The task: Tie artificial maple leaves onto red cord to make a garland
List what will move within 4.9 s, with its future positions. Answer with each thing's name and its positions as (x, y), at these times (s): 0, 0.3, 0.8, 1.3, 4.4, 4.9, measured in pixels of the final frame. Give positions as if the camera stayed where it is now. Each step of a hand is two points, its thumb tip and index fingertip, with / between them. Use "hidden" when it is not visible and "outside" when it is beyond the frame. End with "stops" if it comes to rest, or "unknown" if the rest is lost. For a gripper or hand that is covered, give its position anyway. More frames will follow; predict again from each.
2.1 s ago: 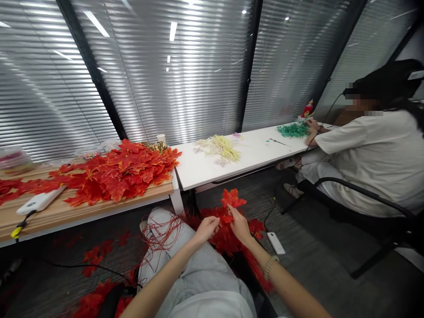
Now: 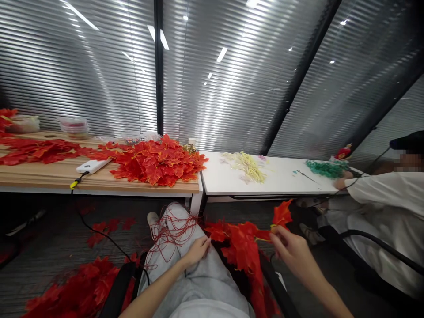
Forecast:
red cord garland with maple leaves: (229, 240) (229, 242) (244, 243) (244, 241) (254, 167) (241, 183)
red maple leaf sprig with yellow stem: (264, 233) (276, 227) (219, 183) (176, 150) hidden hidden
left hand: (212, 238)/(210, 248) (212, 232)/(211, 242) (238, 214)/(237, 223) (230, 214)/(228, 223) (133, 57)/(142, 67) unknown
right hand: (270, 233)/(274, 243) (283, 225)/(287, 232) unknown

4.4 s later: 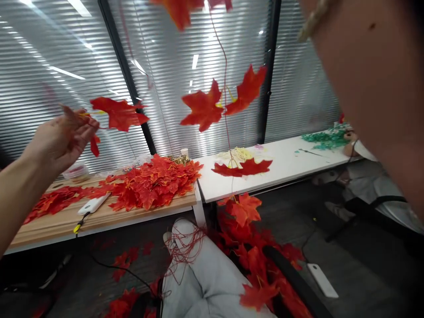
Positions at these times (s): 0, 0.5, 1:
red cord garland with maple leaves: (233, 168) (216, 191) (184, 233)

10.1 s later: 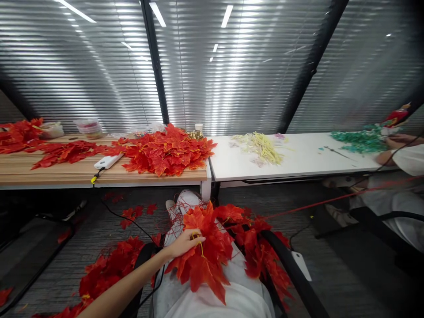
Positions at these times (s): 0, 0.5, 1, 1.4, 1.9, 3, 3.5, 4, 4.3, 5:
left hand: (206, 239)/(200, 245) (207, 238)/(202, 244) (208, 237)/(208, 245) (218, 241)/(217, 248) (216, 242)/(216, 245) (209, 244)/(210, 244) (206, 240)/(209, 242) (210, 239)/(209, 242) stops

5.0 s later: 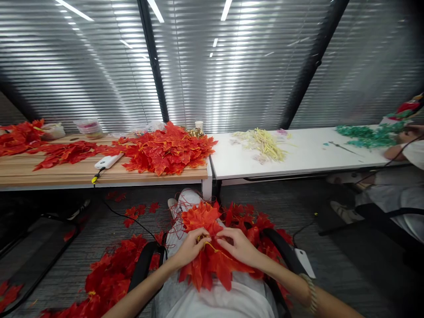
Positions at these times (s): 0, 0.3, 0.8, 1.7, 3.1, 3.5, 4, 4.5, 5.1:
left hand: (211, 237)/(211, 241) (211, 238)/(211, 231) (213, 238)/(213, 237) (207, 233)/(213, 235) (210, 234)/(212, 237) (212, 233)/(212, 238) (214, 237)/(215, 243) (210, 237)/(214, 228) (210, 232)/(212, 238)
right hand: (218, 239)/(216, 244) (216, 234)/(212, 239) (214, 234)/(212, 238) (211, 232)/(208, 234) (212, 230)/(210, 233) (211, 230)/(209, 232) (214, 228)/(213, 231) (216, 228)/(217, 233) (229, 223)/(233, 229)

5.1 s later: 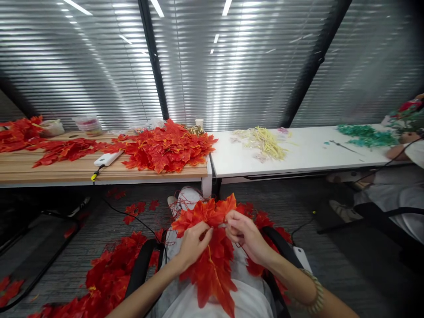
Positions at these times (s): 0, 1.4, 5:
red cord garland with maple leaves: (212, 245) (213, 250) (208, 253)
left hand: (209, 230)/(211, 236) (210, 238)/(209, 245) (197, 237)/(203, 231)
right hand: (229, 221)/(233, 228) (309, 193)/(313, 202) unknown

